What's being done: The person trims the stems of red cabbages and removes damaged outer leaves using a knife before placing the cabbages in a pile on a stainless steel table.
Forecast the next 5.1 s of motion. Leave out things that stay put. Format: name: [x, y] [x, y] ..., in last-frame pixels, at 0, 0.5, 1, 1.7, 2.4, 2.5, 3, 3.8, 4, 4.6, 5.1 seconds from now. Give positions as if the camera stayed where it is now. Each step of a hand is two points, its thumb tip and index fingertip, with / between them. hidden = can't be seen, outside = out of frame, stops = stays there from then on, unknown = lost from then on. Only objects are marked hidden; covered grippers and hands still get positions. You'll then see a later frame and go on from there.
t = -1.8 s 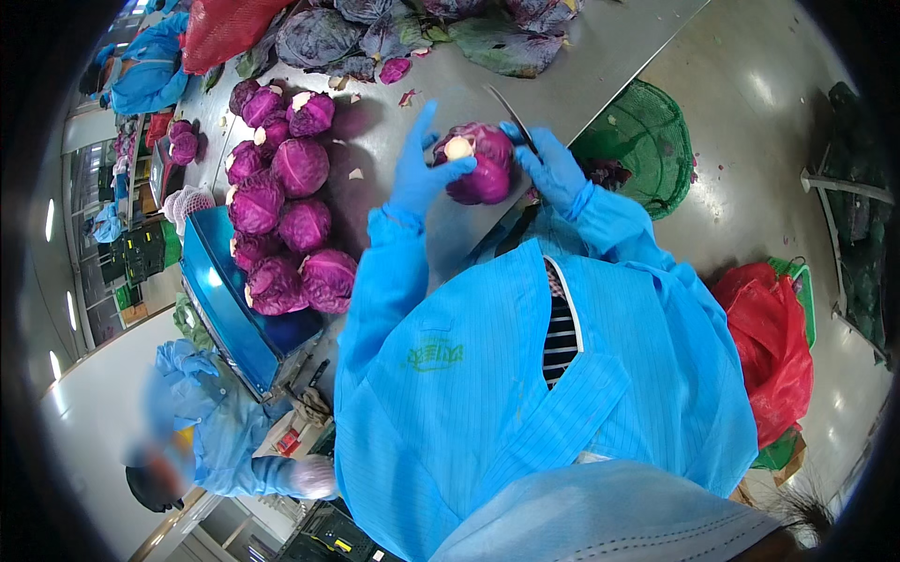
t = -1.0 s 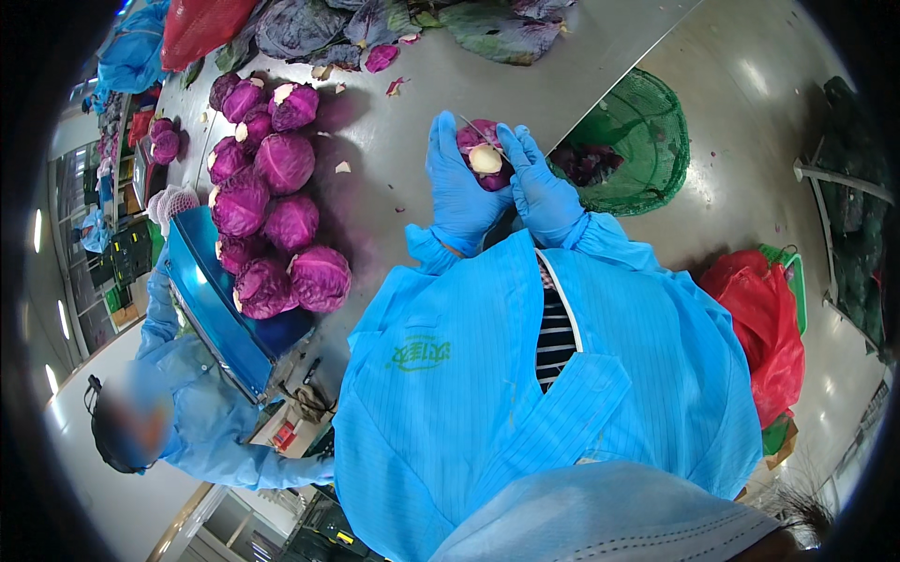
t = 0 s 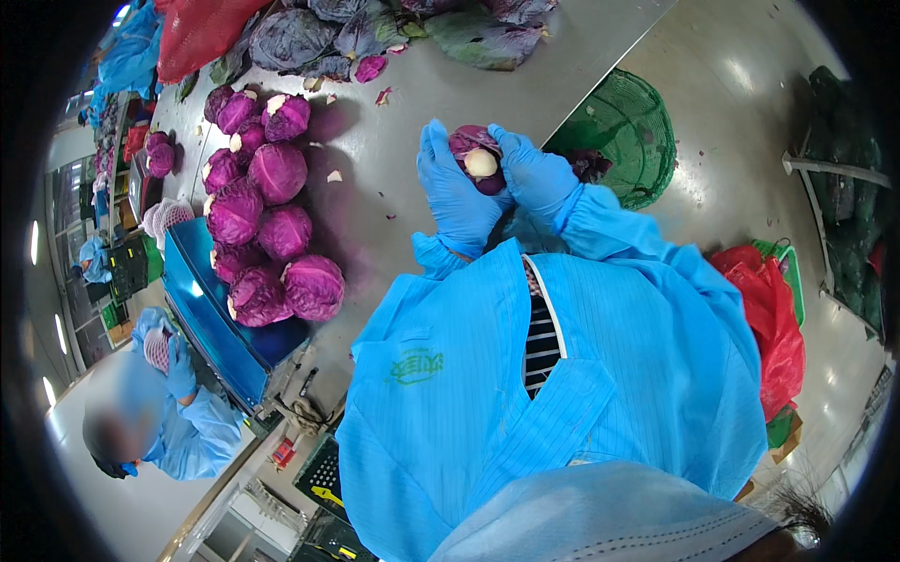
red cabbage: [477, 159] [469, 166] [460, 163] [482, 152] [474, 173] [471, 173] [470, 169] [468, 148] stops
curved knife: [492, 148] [501, 103] [503, 111] [505, 121] [541, 129] [534, 131] [517, 131] [490, 131] [483, 132] [575, 127] hidden
left hand: [508, 175]/[436, 129] [499, 190]/[430, 137] [462, 162]/[418, 131] [509, 172]/[440, 126] [483, 181]/[434, 141] [479, 179]/[431, 141] [474, 178]/[430, 139] [458, 131]/[435, 119] [461, 128]/[439, 113] [445, 126]/[430, 117] [446, 134]/[431, 122]
right hand: [499, 165]/[491, 126] [506, 126]/[508, 132] [578, 118]/[596, 88] [518, 154]/[512, 122] [524, 142]/[521, 126] [514, 146]/[511, 122] [548, 110]/[545, 107] [517, 151]/[510, 116] [501, 164]/[486, 135] [560, 146]/[566, 136] [495, 168]/[506, 159]

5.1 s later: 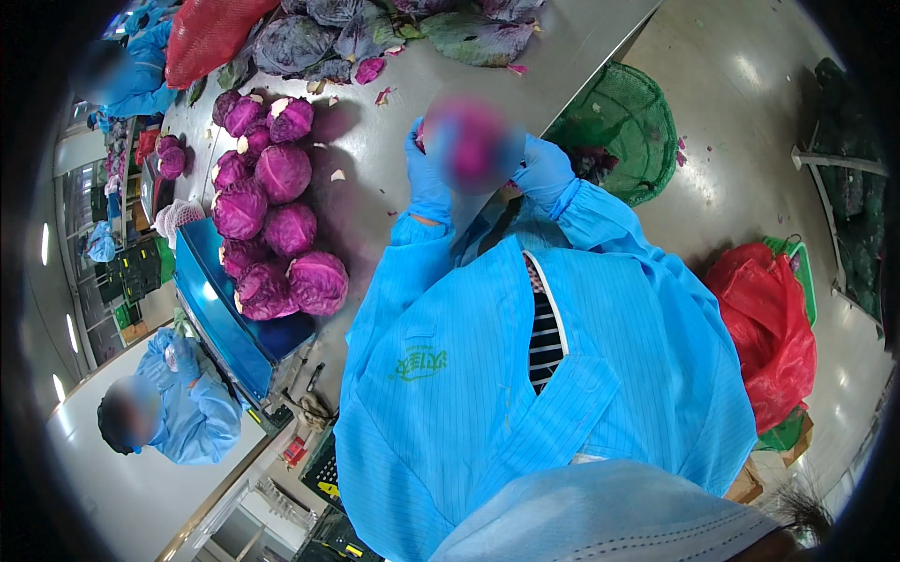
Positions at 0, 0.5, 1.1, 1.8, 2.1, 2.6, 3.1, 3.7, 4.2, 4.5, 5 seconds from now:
red cabbage: [467, 146] [462, 152] [481, 150] [473, 151] [476, 154] [484, 151] [473, 158] [440, 146] [461, 152] [465, 151] [478, 148]
curved knife: hidden hidden hidden [492, 112] [495, 118] [499, 128] [517, 115] [535, 102] [489, 118] [502, 126] [493, 139]
left hand: [444, 131]/[429, 120] [435, 141]/[431, 120] [483, 145]/[451, 110] [452, 142]/[453, 116] [456, 146]/[457, 113] [483, 148]/[468, 107] [465, 166]/[460, 106] [401, 143]/[435, 123] [468, 156]/[442, 91] [493, 180]/[428, 115] [508, 172]/[441, 114]
right hand: [492, 164]/[503, 154] [521, 121]/[536, 114] [526, 147]/[515, 132] [500, 145]/[491, 115] [563, 100]/[563, 93] [516, 150]/[507, 119] [569, 87]/[571, 82] [526, 129]/[527, 121] [474, 151]/[472, 106] [502, 159]/[495, 119] [511, 166]/[492, 116]

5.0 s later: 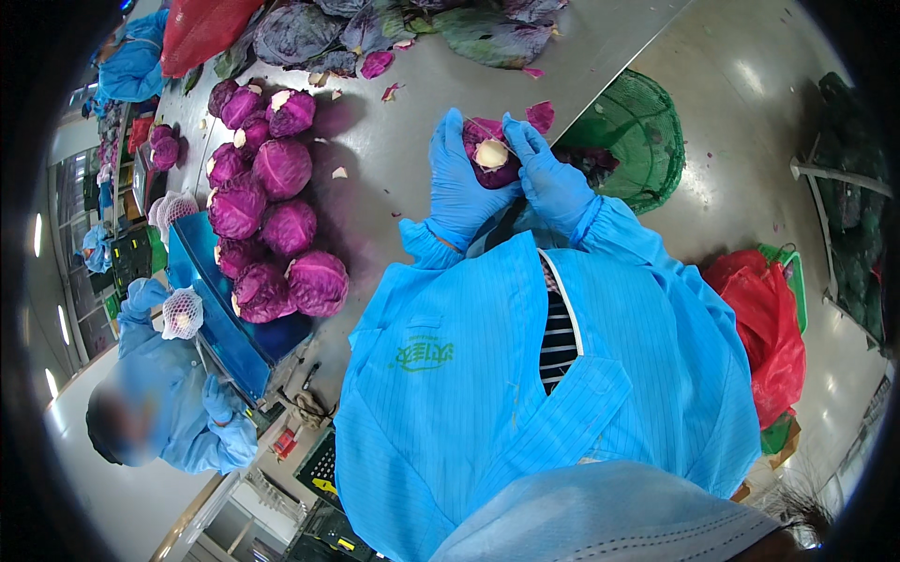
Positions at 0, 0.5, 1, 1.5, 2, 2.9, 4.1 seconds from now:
curved knife: [506, 145] [506, 140] [505, 135] [503, 133] [514, 97] [528, 133] hidden
small purple cabbage leaf: hidden hidden hidden [490, 126] [506, 116] hidden hidden
left hand: [520, 180]/[454, 116] [522, 185]/[461, 117] [529, 177]/[465, 118] [527, 183]/[462, 120] [515, 199]/[457, 122] [503, 165]/[451, 116] [485, 133]/[456, 108]
right hand: [522, 173]/[507, 121] [528, 170]/[511, 117] [524, 151]/[508, 122] [521, 146]/[501, 114] [510, 108]/[511, 116] [523, 160]/[523, 126] [519, 158]/[509, 126]

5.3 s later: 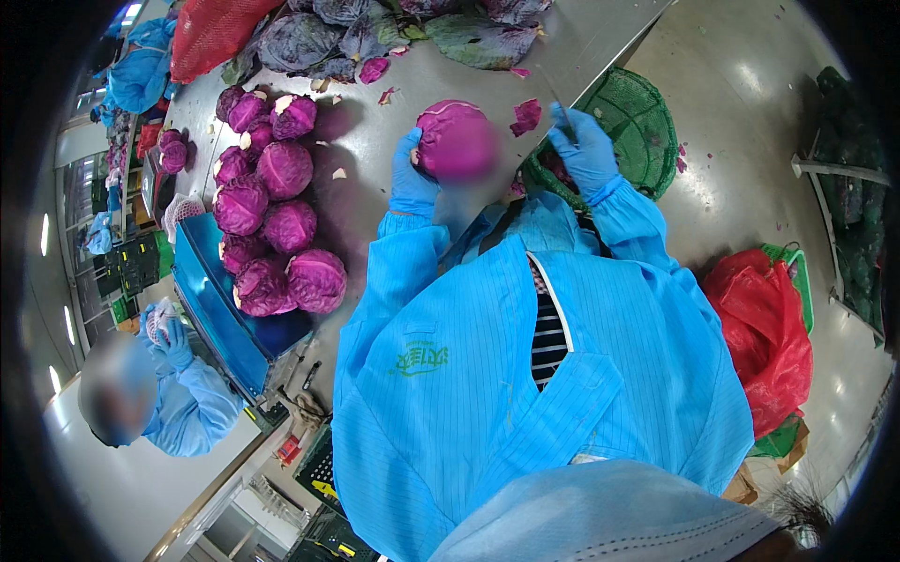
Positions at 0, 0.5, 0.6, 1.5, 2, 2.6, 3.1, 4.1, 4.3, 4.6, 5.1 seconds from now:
red cabbage: [456, 142] [467, 155] [471, 155] [477, 149] [448, 147] [467, 150] [460, 154] [441, 151] [425, 147] [438, 143] [470, 152]
curved knife: [562, 115] [480, 114] [487, 113] [488, 108] hidden hidden hidden [548, 92] [602, 91] [573, 145] [487, 131]
purple cabbage leaf with long rib: hidden hidden hidden hidden hidden hidden hidden [490, 129] [539, 142] hidden hidden
left hand: [414, 131]/[431, 120] [462, 144]/[449, 111] [470, 145]/[448, 106] [500, 157]/[439, 123] [434, 163]/[420, 128] [492, 165]/[412, 141] [477, 166]/[421, 136] [432, 160]/[416, 137] [390, 159]/[418, 135] [416, 156]/[419, 127] [499, 182]/[434, 111]
right hand: [548, 134]/[557, 109] [484, 138]/[483, 113] [492, 142]/[492, 116] [515, 134]/[508, 119] [536, 126]/[538, 110] [509, 152]/[512, 148] [509, 132]/[515, 130] [531, 113]/[526, 108] [582, 117]/[580, 110] [567, 152]/[560, 144] [507, 158]/[492, 118]

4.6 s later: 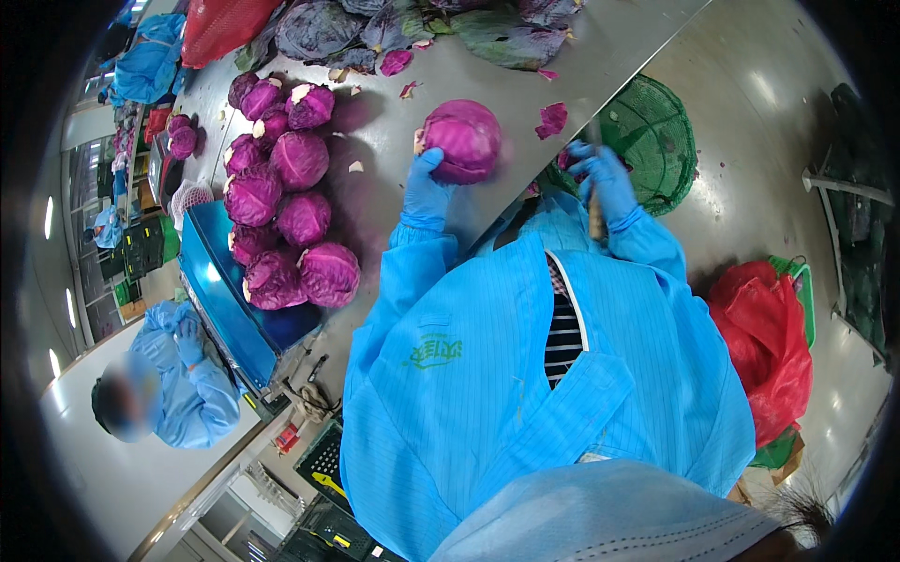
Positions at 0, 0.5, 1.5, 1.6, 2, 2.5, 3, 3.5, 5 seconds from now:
red cabbage: [460, 142] [494, 154] [545, 211] [549, 214] [552, 223] [503, 157] [496, 154] [504, 158] [488, 160]
curved knife: [595, 152] [512, 133] [562, 193] [565, 196] [576, 203] [554, 133] [520, 148] hidden [621, 110]
left hand: [438, 154]/[441, 124] [522, 186]/[459, 109] [554, 212]/[561, 179] [558, 214]/[562, 183] [560, 229]/[565, 195] [521, 187]/[478, 118] [526, 181]/[467, 121] [532, 185]/[474, 123] [493, 163]/[453, 128]
right hand: [589, 158]/[581, 149] [530, 162]/[518, 120] [591, 204]/[573, 173] [592, 208]/[581, 180] [602, 209]/[598, 195] [567, 168]/[560, 126] [530, 175]/[517, 124] [537, 177]/[527, 124] [608, 129]/[624, 111]

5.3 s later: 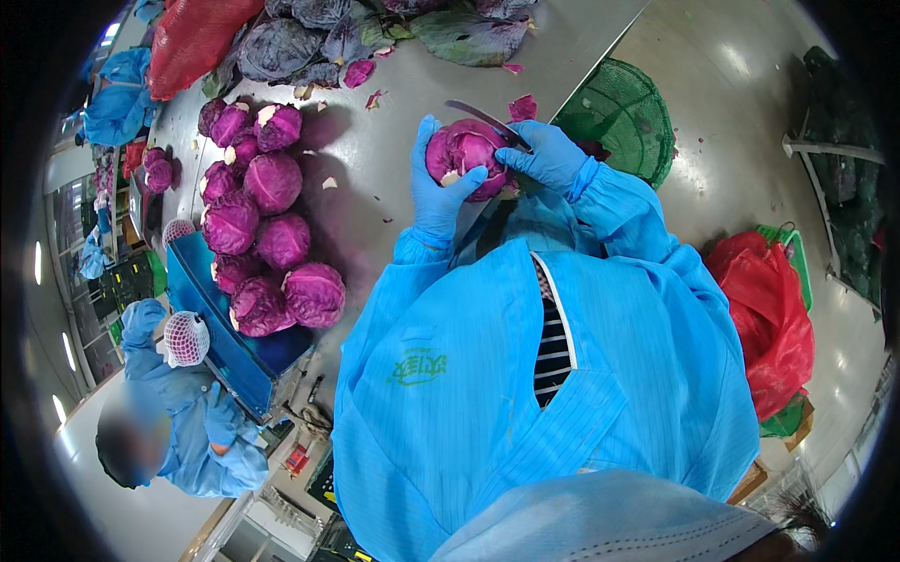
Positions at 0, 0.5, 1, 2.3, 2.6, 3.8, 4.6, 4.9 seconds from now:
red cabbage: [468, 159] [468, 158] [452, 163] [455, 158] [457, 156] [459, 149] [440, 160] [446, 162]
curved knife: [502, 128] [506, 100] hidden [478, 142] [475, 136] [487, 156] [521, 91] [471, 133]
left hand: [486, 172]/[434, 125] [479, 172]/[434, 121] [444, 178]/[422, 127] [460, 153]/[425, 128] [460, 149]/[426, 125] [455, 136]/[426, 124] [414, 148]/[419, 126] [451, 165]/[402, 114]
right hand: [499, 157]/[498, 132] [506, 126]/[503, 128] [577, 125]/[588, 111] [496, 171]/[481, 141] [499, 173]/[486, 139] [490, 173]/[494, 156] [510, 124]/[511, 95] [466, 168]/[457, 122]

